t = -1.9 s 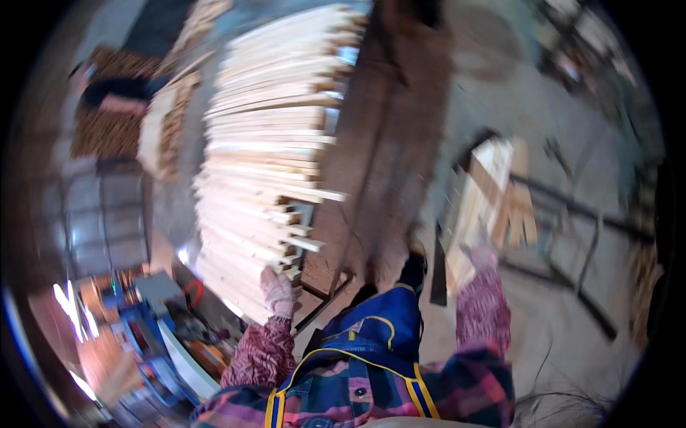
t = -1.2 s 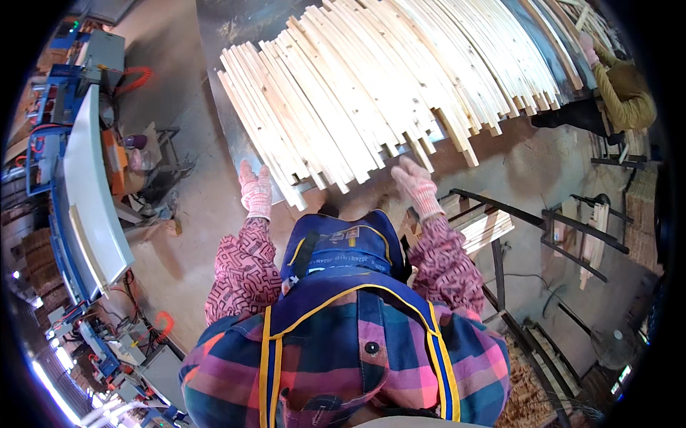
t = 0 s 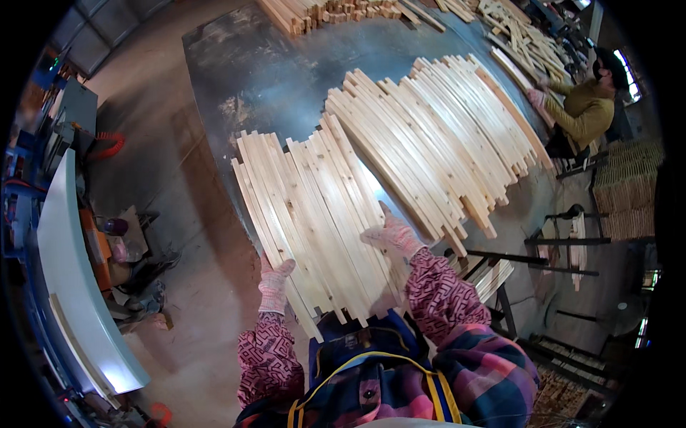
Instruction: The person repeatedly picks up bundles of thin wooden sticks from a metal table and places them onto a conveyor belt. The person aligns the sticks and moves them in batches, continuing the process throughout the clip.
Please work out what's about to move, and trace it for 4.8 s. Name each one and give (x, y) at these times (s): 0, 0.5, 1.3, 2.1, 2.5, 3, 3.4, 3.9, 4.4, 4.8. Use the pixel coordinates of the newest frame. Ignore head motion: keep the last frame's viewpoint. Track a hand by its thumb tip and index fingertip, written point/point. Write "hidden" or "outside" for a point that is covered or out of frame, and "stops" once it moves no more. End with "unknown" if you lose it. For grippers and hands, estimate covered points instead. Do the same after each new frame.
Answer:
bundle of pale wooden sticks: (316, 225) (352, 197) (396, 166) (366, 163) (374, 171) (360, 261) (318, 317) (234, 347) (259, 354) (255, 367)
small bunch of wooden sticks: (78, 348) (78, 348) (78, 348) (78, 348) (78, 348) (78, 348) (78, 348) (78, 348) (78, 348) (183, 329)
left hand: (290, 264)/(269, 248) (326, 257)/(309, 239) (387, 181)/(351, 172) (313, 171)/(308, 168) (321, 180)/(316, 173) (301, 305)/(285, 299) (281, 380)/(292, 360) outside/(228, 416) (228, 422)/(213, 413) outside/(203, 426)
right hand: (366, 235)/(380, 209) (417, 207)/(421, 176) (508, 190)/(510, 194) (452, 175)/(455, 164) (437, 152)/(434, 145) (432, 262)/(417, 254) (370, 318)/(356, 302) (315, 334)/(289, 334) (295, 352)/(280, 345) (318, 373)/(300, 360)

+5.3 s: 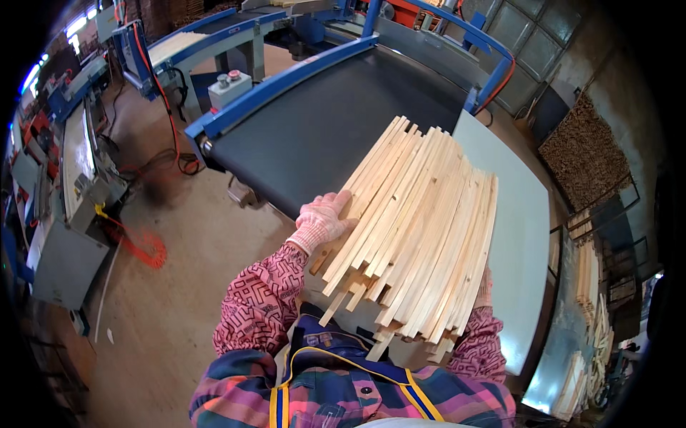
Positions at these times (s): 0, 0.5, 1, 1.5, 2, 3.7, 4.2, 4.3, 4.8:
bundle of pale wooden sticks: (413, 230) (411, 242) (417, 238) (431, 271) (465, 275) (486, 209) stops
left hand: (359, 223)/(350, 196) (343, 236)/(338, 220) (370, 219)/(366, 196) (374, 264)/(366, 226) (468, 294)/(466, 261) (337, 206)/(320, 182) (312, 411)/(300, 404) (312, 421)/(301, 413) outside
right hand: (482, 262)/(468, 254) (466, 268)/(467, 258) (467, 282)/(482, 274) (469, 315)/(484, 288) (511, 328)/(516, 316) (491, 310)/(504, 298) (458, 333)/(470, 318) (451, 344)/(463, 329) outside

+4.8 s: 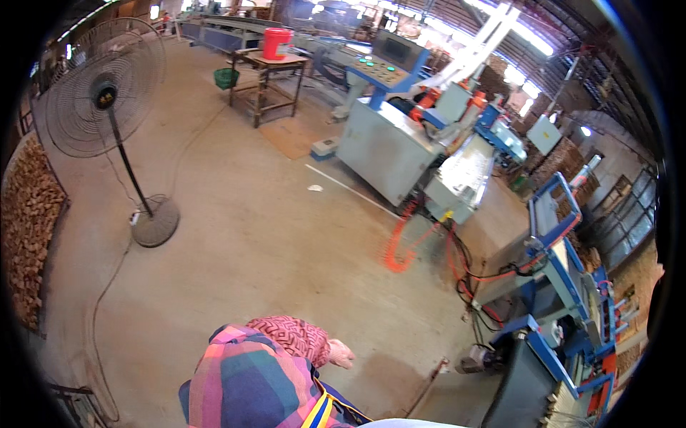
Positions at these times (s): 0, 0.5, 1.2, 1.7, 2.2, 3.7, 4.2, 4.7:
left hand: (346, 366)/(348, 359) (304, 355)/(304, 349) outside outside outside unknown
right hand: outside (315, 367)/(321, 366) outside outside unknown

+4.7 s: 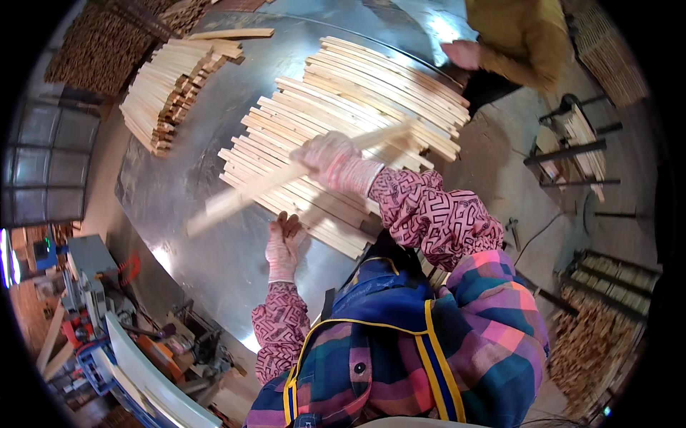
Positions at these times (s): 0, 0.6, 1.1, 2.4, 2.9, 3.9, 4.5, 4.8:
bundle of pale wooden sticks: (332, 139) (332, 139) (332, 139) (332, 139) (325, 142) (337, 159) (337, 155) (344, 155)
single wooden stick: (305, 169) (320, 263) (531, 271) hidden hidden hidden hidden hidden
left hand: (275, 223)/(286, 215) (336, 309)/(328, 284) (374, 334)/(375, 300) (364, 313)/(356, 289) (321, 241)/(304, 241) (322, 239)/(298, 242) (312, 228)/(286, 241) (305, 228)/(271, 234)
right hand: (313, 166)/(309, 159) (307, 277)/(329, 243) (505, 293)/(519, 288) (458, 249)/(463, 238) (401, 90)/(410, 78) (376, 76)/(391, 64) (436, 184)/(439, 182) (440, 165)/(435, 171)

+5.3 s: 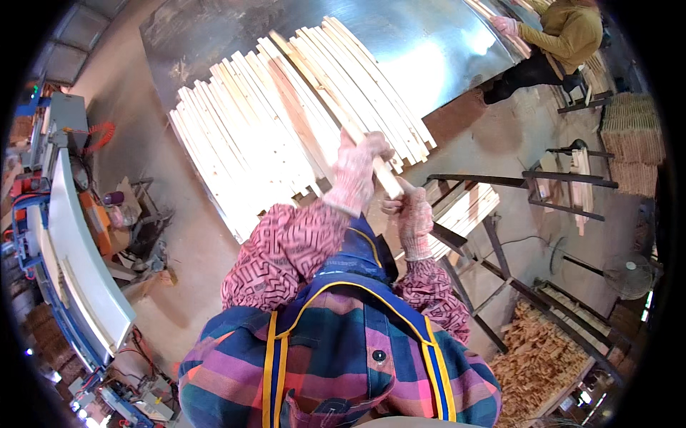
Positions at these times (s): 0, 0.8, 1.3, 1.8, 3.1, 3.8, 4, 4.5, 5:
bundle of pale wooden sticks: (284, 123) (284, 123) (284, 123) (284, 123) (253, 145) (257, 138) (311, 95) (308, 118) (311, 131)
single wooden stick: (341, 112) (400, 256) (468, 253) hidden hidden hidden hidden hidden hidden
left hand: (381, 143)/(366, 130) (332, 259)/(343, 232) (371, 283)/(377, 258) (377, 271)/(379, 248) (217, 179)/(204, 175) (239, 205)/(214, 191) (300, 143)/(270, 137) (257, 149)/(251, 140) (262, 154)/(242, 150)
right hand: (420, 188)/(394, 182) (459, 269)/(468, 257) (437, 273)/(438, 278) (441, 245)/(447, 247) (272, 150)/(281, 122) (295, 145)/(307, 112) (358, 84)/(372, 53) (356, 115)/(362, 99) (368, 109)/(371, 95)

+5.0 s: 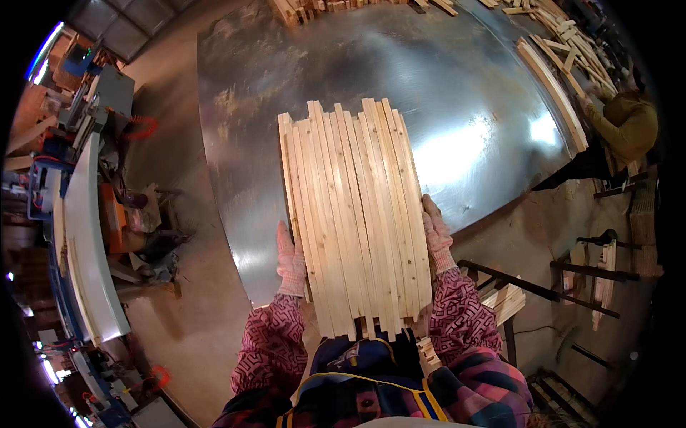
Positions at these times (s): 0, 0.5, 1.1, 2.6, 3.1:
bundle of pale wooden sticks: (356, 219) (330, 289) (234, 236) (136, 234) (106, 259)
left hand: (301, 235)/(279, 223) (289, 319)/(293, 306) (206, 312)/(191, 296) (119, 298)/(108, 279) (103, 307)/(95, 293)
right hand: (422, 213)/(428, 195) (369, 305)/(364, 293) (286, 222)/(275, 217) (144, 246)/(151, 238) (101, 249)/(104, 245)

